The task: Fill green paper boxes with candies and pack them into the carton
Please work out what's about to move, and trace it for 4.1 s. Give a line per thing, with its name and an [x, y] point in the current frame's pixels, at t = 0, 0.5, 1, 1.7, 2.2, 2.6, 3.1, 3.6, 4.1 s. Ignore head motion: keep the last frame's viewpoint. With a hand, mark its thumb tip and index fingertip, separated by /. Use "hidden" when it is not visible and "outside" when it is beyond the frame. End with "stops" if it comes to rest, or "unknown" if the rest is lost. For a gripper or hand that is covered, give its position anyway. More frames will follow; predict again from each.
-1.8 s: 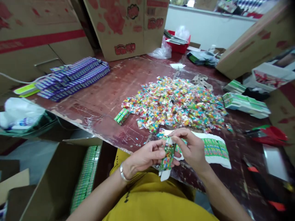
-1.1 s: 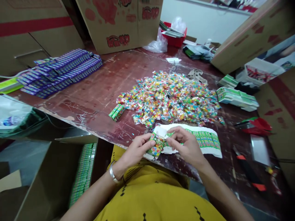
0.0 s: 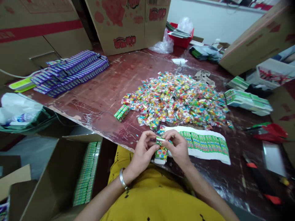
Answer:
green paper candy box: [161, 152] [161, 150] [151, 144] [141, 135] [150, 137] [154, 144] [153, 144] [148, 141] [136, 130]
clear-wrapped candy packet: hidden hidden [164, 128] [158, 119] hidden hidden hidden hidden hidden
left hand: [159, 145]/[155, 137] [160, 147]/[161, 135] [149, 142]/[144, 139] [139, 140]/[139, 134] [149, 141]/[146, 128] [155, 144]/[151, 136] [153, 143]/[149, 131] [149, 139]/[146, 131] [140, 132]/[135, 124]
right hand: [163, 140]/[168, 140] [164, 138]/[166, 142] [160, 131]/[160, 127] [164, 115]/[165, 117] [153, 128]/[150, 130] [157, 136]/[155, 135] [153, 134]/[155, 133] [151, 147]/[149, 131] [141, 142]/[134, 122]

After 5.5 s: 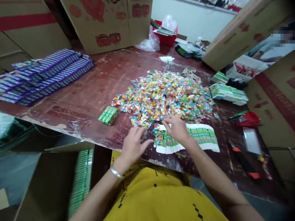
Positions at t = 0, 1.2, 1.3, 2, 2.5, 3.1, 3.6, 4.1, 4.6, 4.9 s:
green paper candy box: [159, 138] [163, 138] [163, 139] [165, 139] [164, 152] [157, 141] [157, 147] [155, 148] [154, 150] [151, 152]
left hand: [150, 138]/[146, 127] [159, 145]/[157, 141] [160, 145]/[156, 141] [166, 146]/[160, 146] [167, 164]/[169, 148] [157, 142]/[152, 136] [154, 146]/[154, 136] [152, 146]/[146, 136] [151, 148]/[150, 135] [148, 147]/[145, 140]
right hand: [163, 122]/[162, 124] [169, 128]/[167, 126] [169, 128]/[167, 126] [168, 141]/[167, 137] [171, 158]/[168, 154] [161, 138]/[161, 139] [160, 137]/[156, 134] [154, 137]/[157, 137] [155, 136]/[158, 141] [155, 137]/[154, 137]

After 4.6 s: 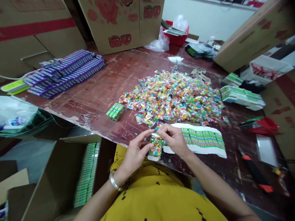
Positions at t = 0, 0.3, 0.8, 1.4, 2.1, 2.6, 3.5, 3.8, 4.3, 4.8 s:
green paper candy box: [156, 147] [153, 149] [132, 131] [147, 137] [151, 139] [151, 141] [149, 137] [116, 112] [110, 108] [110, 109]
clear-wrapped candy packet: hidden hidden [157, 129] [147, 127] hidden hidden hidden hidden hidden hidden
left hand: [153, 145]/[153, 132] [150, 144]/[148, 137] [134, 137]/[130, 129] [148, 140]/[149, 130] [151, 142]/[148, 129] [151, 141]/[144, 130] [150, 136]/[147, 129] [119, 115]/[114, 111] [108, 104]/[108, 104] [164, 145]/[162, 131]
right hand: [158, 133]/[160, 138] [158, 136]/[157, 135] [158, 123]/[158, 123] [151, 128]/[147, 126] [155, 134]/[154, 130] [151, 132]/[154, 131] [149, 148]/[148, 126] [149, 141]/[151, 117] [177, 130]/[176, 122] [169, 129]/[167, 124]

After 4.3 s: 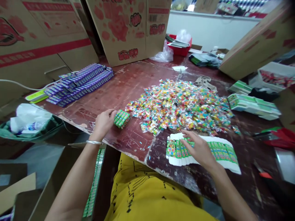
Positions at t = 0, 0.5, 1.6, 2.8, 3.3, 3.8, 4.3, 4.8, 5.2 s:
green paper candy box: [171, 148] [172, 147] [166, 160] [155, 162] [155, 166] [144, 166] [128, 145] [141, 144] [152, 143]
clear-wrapped candy packet: hidden hidden hidden hidden hidden hidden [151, 127] [159, 121] [152, 133]
left hand: [115, 112]/[115, 112] [170, 155]/[168, 140] [167, 161]/[171, 150] [153, 155]/[146, 146] [155, 163]/[150, 147] [144, 159]/[142, 152] [131, 151]/[130, 142] [141, 148]/[141, 143] [152, 148]/[151, 142]
right hand: [183, 139]/[182, 131] [175, 138]/[173, 133] [170, 161]/[169, 154] [158, 147]/[161, 144] [155, 149]/[160, 149] [147, 153]/[147, 149] [149, 126]/[154, 120] [160, 120]/[159, 118] [156, 135]/[151, 134]

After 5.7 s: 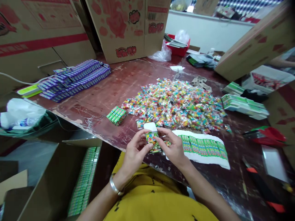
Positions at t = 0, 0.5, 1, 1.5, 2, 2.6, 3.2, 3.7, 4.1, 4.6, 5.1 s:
green paper candy box: [153, 141] [158, 146] [156, 145] [158, 146] [149, 140] [112, 111] stops
green paper candy box: hidden hidden hidden hidden hidden [168, 145] [167, 144] [169, 150] [163, 154] [161, 147] [161, 152]
left hand: [153, 144]/[149, 132] [157, 146]/[150, 130] [154, 146]/[150, 130] [155, 144]/[156, 133] [146, 137]/[146, 126] [110, 107]/[110, 101] [166, 152]/[164, 136] [168, 154]/[166, 151] [165, 159]/[169, 148] [160, 144]/[157, 138] [160, 150]/[160, 142]
right hand: [157, 139]/[157, 129] [161, 137]/[162, 137] [156, 135]/[159, 136] [159, 144]/[158, 137] [152, 156]/[155, 126] [183, 138]/[183, 128] [168, 137]/[169, 131] [176, 137]/[175, 136] [168, 159]/[165, 147] [165, 145]/[165, 142] [165, 142]/[165, 145]

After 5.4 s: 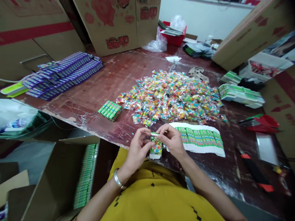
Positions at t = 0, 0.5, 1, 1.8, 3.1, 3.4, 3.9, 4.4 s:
green paper candy box: [156, 145] [153, 145] [133, 139] [145, 133] [152, 137] [151, 139] [146, 135] [102, 103]
left hand: [155, 142]/[150, 133] [152, 143]/[152, 131] [129, 135]/[122, 128] [146, 140]/[142, 137] [152, 140]/[146, 128] [152, 140]/[149, 127] [145, 131]/[144, 121] [101, 101]/[104, 97]
right hand: [157, 136]/[161, 135] [156, 134]/[157, 136] [147, 124]/[147, 120] [148, 121]/[153, 124] [152, 129]/[154, 128] [154, 128]/[156, 131] [148, 147]/[148, 120] [169, 132]/[169, 118]

